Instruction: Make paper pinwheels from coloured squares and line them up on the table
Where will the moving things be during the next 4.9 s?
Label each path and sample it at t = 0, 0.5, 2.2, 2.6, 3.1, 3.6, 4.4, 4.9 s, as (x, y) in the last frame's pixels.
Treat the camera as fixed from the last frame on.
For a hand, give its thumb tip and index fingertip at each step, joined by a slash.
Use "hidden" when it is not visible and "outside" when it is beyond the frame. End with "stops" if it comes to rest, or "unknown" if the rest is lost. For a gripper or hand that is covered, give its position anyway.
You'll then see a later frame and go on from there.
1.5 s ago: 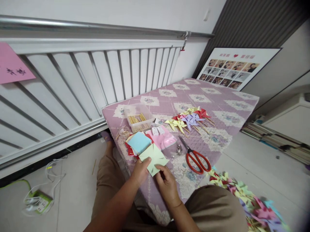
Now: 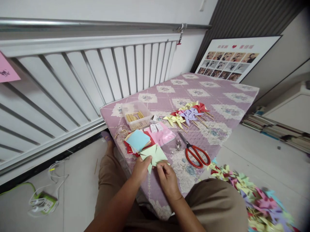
light green pinwheel paper: (153, 157) (154, 157) (161, 166) (163, 167) (167, 159) (164, 159) (160, 158) (153, 156)
right hand: (158, 165)/(156, 169) (161, 163)/(160, 168) (162, 166)/(159, 162) (160, 166)/(158, 162) (169, 160)/(166, 156) (166, 161)/(165, 158) (173, 161)/(173, 158) (159, 170)/(158, 162)

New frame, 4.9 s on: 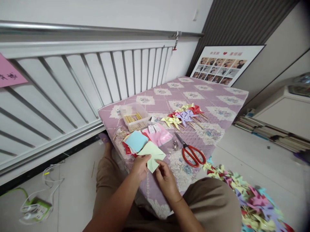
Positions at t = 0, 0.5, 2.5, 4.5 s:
light green pinwheel paper: (152, 155) (152, 157) hidden (157, 171)
right hand: (157, 169)/(156, 161) (157, 167)/(155, 167) (172, 165)/(172, 163) (161, 171)/(164, 176)

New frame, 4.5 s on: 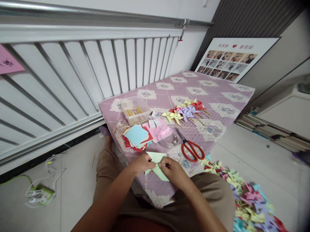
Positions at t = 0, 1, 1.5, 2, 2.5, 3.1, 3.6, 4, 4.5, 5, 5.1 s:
light green pinwheel paper: (156, 164) (158, 164) (159, 162) (159, 162) (161, 157) (160, 157) (160, 157) (156, 159) (156, 168) stops
right hand: (160, 164)/(163, 169) (158, 163)/(163, 148) (159, 162)/(166, 148) (159, 162)/(166, 148) (162, 157)/(171, 148) (162, 156)/(171, 150) (160, 158)/(170, 152) (176, 157)/(176, 152) (166, 175)/(162, 174) (165, 177)/(162, 178) (164, 174)/(162, 176)

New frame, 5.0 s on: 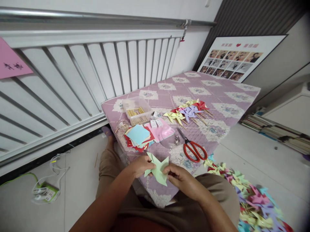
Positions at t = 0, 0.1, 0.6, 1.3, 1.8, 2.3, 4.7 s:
light green pinwheel paper: (158, 168) (158, 168) (157, 168) (156, 165) (156, 163) (156, 164) (160, 155)
left hand: (157, 168)/(159, 166) (157, 168)/(158, 166) (157, 168)/(160, 167) (156, 166)/(159, 165) (155, 164)/(158, 163) (156, 166)/(158, 164) (157, 155)/(159, 155)
right hand: (166, 176)/(163, 176) (165, 172)/(164, 175) (161, 167)/(162, 172) (159, 165)/(162, 169) (159, 163)/(163, 149) (159, 163)/(162, 147) unknown

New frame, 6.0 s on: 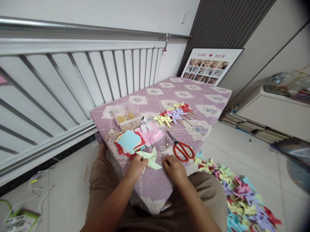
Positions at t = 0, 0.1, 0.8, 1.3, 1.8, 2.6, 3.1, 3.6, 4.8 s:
small metal thumbtack: (162, 160) (161, 160) (149, 161) (147, 159) (148, 160) (148, 161) (147, 161) (148, 160) hidden
right hand: (165, 161)/(164, 164) (165, 161)/(165, 164) (151, 161)/(152, 163) (149, 158)/(148, 161) (150, 160)/(148, 163) (151, 161)/(149, 164) (150, 161)/(150, 165) (150, 160)/(149, 165) (149, 160)/(148, 158)

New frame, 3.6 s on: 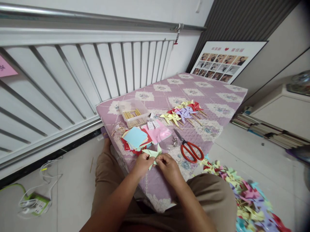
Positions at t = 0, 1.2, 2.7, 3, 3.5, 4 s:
light green pinwheel paper: (154, 157) (156, 158) (159, 159) (159, 158) (158, 156) (157, 156)
right hand: (157, 159)/(157, 163) (157, 159)/(156, 157) (159, 158)/(157, 160) (169, 153)/(166, 161) (169, 152)/(167, 159) (168, 152)/(167, 159)

